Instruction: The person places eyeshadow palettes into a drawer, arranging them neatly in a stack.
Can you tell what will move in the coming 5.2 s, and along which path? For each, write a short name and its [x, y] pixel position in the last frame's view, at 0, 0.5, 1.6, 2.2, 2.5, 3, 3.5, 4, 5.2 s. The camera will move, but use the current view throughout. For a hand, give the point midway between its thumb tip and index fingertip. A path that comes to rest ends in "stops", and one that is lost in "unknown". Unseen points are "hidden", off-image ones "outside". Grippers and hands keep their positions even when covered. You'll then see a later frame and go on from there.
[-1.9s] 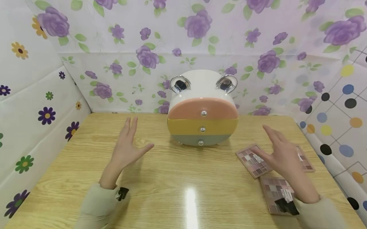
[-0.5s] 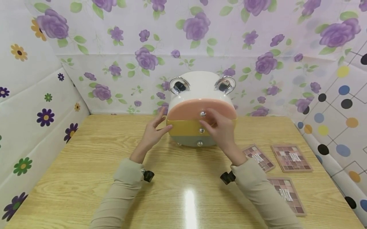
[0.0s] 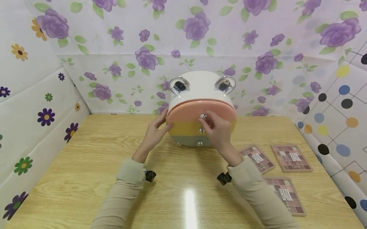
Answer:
pink drawer with silver knob: [202, 113] [203, 117] [205, 126] [204, 132] stops
right hand: [198, 117] [199, 124] [201, 138] [201, 150] [201, 153] [222, 161] [242, 161] [253, 152] [251, 153]

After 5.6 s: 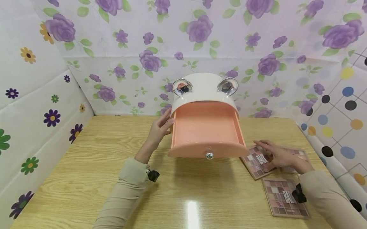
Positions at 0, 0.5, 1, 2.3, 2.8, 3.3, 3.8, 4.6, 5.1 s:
pink eyeshadow palette: [259, 161] [260, 158] [261, 158] [275, 148] [280, 141] [279, 134] [273, 126] [251, 121] [239, 122]
right hand: [254, 153] [257, 151] [262, 146] [280, 135] [286, 129] [288, 122] [282, 114] [259, 110] [247, 109]

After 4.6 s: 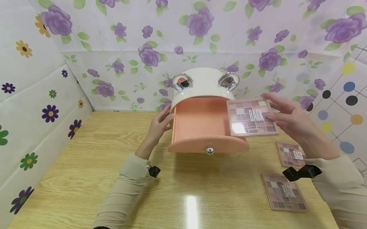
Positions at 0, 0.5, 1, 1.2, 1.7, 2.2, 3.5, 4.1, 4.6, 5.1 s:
pink eyeshadow palette: [252, 117] [240, 117] [229, 118] [225, 118] [213, 120] [209, 122] [206, 130] stops
right hand: [260, 105] [247, 105] [237, 105] [232, 105] [220, 109] [216, 112] [229, 116] [247, 125] [256, 130] [265, 136]

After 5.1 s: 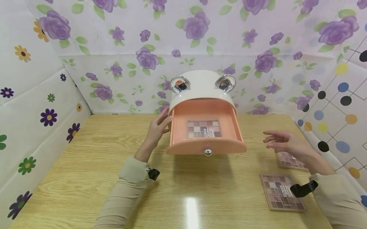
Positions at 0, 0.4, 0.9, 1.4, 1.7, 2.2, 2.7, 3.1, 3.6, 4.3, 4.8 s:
pink eyeshadow palette: [291, 158] [291, 158] [291, 158] [291, 158] [291, 158] [291, 156] [291, 155] [293, 156] [294, 156] [295, 152] [298, 144]
right hand: [262, 137] [269, 141] [279, 144] [289, 147] [290, 149] [290, 151] [288, 149] [292, 149] [294, 148] [297, 140] [301, 134]

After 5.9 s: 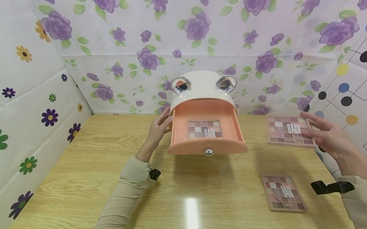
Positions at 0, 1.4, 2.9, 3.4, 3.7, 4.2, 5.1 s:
pink eyeshadow palette: [291, 131] [266, 121] [227, 122] [216, 122] [211, 124] [208, 126] [206, 128]
right hand: [295, 121] [271, 109] [232, 111] [221, 114] [216, 116] [214, 121] [227, 124]

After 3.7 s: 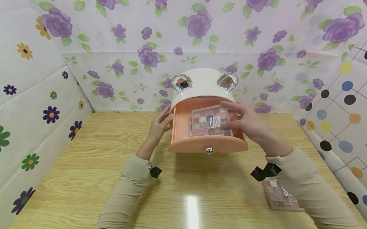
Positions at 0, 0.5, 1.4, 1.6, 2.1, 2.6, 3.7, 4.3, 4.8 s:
right hand: [217, 114] [215, 119] [228, 122] [234, 123] [246, 131] [255, 143] [270, 167] [276, 177] [275, 179]

